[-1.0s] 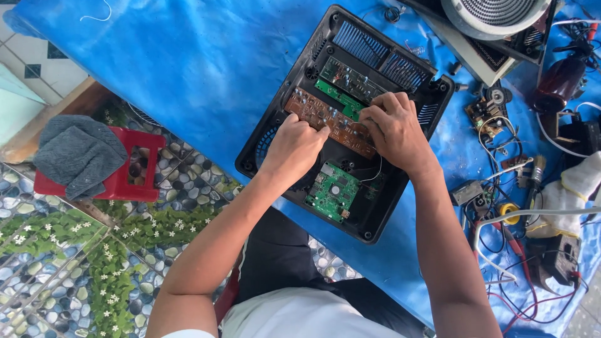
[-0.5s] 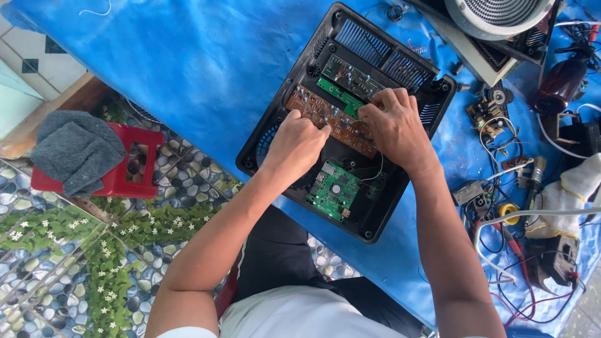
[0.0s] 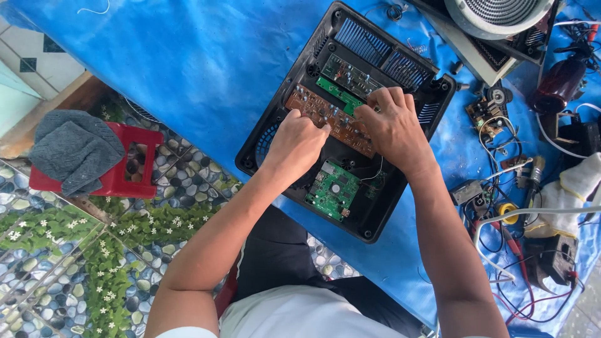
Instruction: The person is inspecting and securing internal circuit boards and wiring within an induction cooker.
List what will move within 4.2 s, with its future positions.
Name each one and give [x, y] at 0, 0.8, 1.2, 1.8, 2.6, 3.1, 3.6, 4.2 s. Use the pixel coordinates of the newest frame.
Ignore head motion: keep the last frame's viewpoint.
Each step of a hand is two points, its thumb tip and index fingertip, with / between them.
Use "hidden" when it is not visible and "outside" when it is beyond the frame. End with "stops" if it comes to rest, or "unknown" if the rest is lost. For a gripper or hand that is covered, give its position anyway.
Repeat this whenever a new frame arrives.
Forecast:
right hand: [360, 115]/[365, 121] [356, 113]/[363, 119] [357, 120]/[360, 116] [359, 117]/[358, 117] [361, 117]/[360, 119] [360, 117]/[357, 120] stops

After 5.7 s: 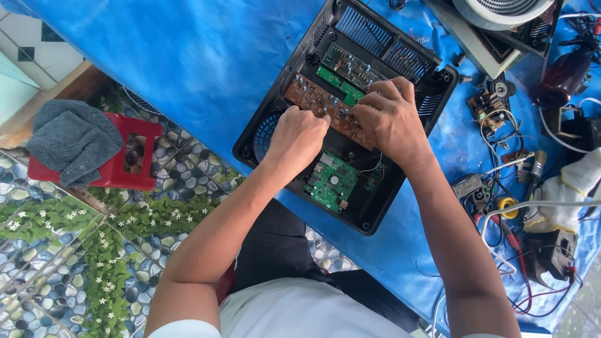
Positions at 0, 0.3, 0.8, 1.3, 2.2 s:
left hand: [324, 123]/[317, 137] [323, 124]/[315, 138] [322, 122]/[314, 141] [325, 120]/[316, 140] [318, 122]/[323, 127]

